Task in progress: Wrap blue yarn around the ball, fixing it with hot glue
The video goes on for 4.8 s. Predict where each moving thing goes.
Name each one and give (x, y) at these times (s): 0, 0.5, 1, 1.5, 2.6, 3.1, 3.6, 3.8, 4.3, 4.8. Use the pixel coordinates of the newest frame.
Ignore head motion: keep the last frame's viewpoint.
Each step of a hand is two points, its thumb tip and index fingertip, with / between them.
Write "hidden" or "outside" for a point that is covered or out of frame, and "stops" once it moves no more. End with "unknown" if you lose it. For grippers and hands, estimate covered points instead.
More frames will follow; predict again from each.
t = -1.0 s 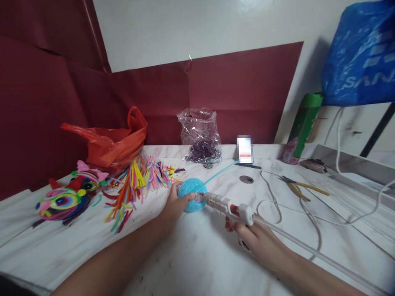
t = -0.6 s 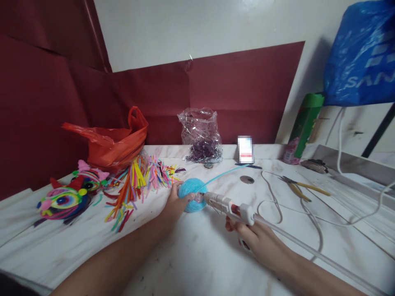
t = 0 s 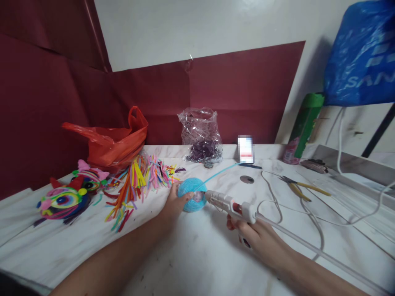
blue yarn-wrapped ball: (193, 195) (192, 194) (191, 193) (191, 193) (185, 188) (192, 193) (198, 198) stops
white hot glue gun: (232, 207) (231, 207) (231, 208) (231, 208) (240, 199) (238, 201) (240, 196) stops
left hand: (192, 191)/(185, 184) (190, 191)/(184, 183) (189, 190)/(183, 183) (189, 189)/(183, 183) (182, 183)/(178, 180) (190, 188)/(186, 183) (200, 198)/(188, 183) (200, 201)/(188, 183) stops
right hand: (233, 218)/(231, 228) (234, 219)/(232, 229) (234, 218)/(231, 229) (233, 219)/(231, 231) (249, 208)/(247, 207) (247, 214)/(250, 210) (237, 200)/(227, 193) (217, 198)/(211, 192) (218, 204)/(211, 205) (220, 207)/(209, 204)

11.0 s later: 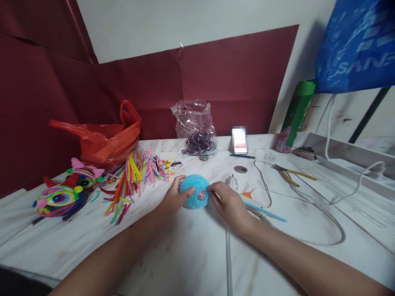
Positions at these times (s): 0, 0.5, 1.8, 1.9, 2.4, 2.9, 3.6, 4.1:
blue yarn-wrapped ball: (194, 191) (193, 189) (192, 191) (193, 191) (190, 184) (192, 185) (192, 187) (189, 183)
left hand: (195, 188)/(187, 177) (192, 185)/(186, 178) (196, 192)/(186, 178) (196, 192)/(186, 178) (182, 179)/(187, 175) (184, 180)/(189, 174) (195, 186)/(184, 173) (192, 181)/(181, 171)
right hand: (213, 192)/(207, 193) (213, 192)/(207, 187) (208, 202)/(196, 192) (208, 202)/(196, 191) (213, 186)/(215, 193) (203, 194)/(206, 179) (207, 187)/(210, 174) (242, 202)/(237, 199)

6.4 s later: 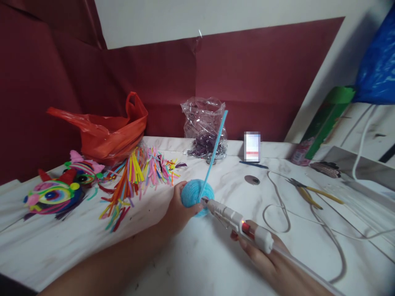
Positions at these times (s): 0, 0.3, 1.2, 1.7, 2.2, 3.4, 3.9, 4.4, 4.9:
left hand: (201, 205)/(188, 185) (201, 205)/(188, 185) (201, 202)/(186, 184) (201, 204)/(187, 185) (201, 201)/(186, 184) (199, 197)/(186, 183) (200, 200)/(187, 184) (199, 195)/(186, 183) (200, 202)/(187, 184)

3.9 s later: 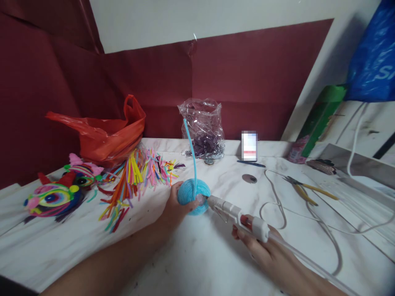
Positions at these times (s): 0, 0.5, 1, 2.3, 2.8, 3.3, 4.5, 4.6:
white hot glue gun: (238, 217) (236, 217) (236, 218) (237, 216) (245, 204) (242, 203) (248, 202) (248, 202)
right hand: (240, 229)/(237, 237) (240, 231)/(238, 239) (239, 230)/(235, 238) (240, 229)/(239, 238) (250, 215)/(249, 216) (253, 211)/(252, 207) (210, 203)/(214, 211) (210, 203)/(214, 211)

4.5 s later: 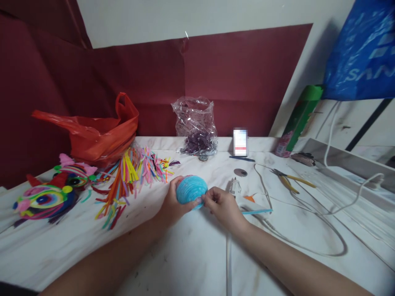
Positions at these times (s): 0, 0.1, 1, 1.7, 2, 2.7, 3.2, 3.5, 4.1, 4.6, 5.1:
blue yarn-wrapped ball: (192, 192) (192, 192) (191, 192) (190, 192) (191, 192) (192, 195) (192, 196) (191, 196) (187, 191) (182, 187) (183, 187)
left hand: (197, 201)/(182, 179) (197, 201)/(182, 179) (193, 196)/(181, 180) (195, 195)/(182, 177) (196, 198)/(183, 179) (196, 197)/(183, 182) (196, 198)/(184, 180) (195, 196)/(184, 180) (189, 189)/(181, 179) (183, 184)/(176, 178) (185, 186)/(174, 178)
right hand: (204, 196)/(207, 203) (204, 196)/(207, 203) (205, 197)/(207, 202) (204, 196)/(206, 202) (204, 197)/(208, 204) (204, 198)/(207, 204) (203, 198)/(206, 203) (204, 198)/(206, 202) (228, 180)/(224, 181) (246, 208)/(245, 207) unknown

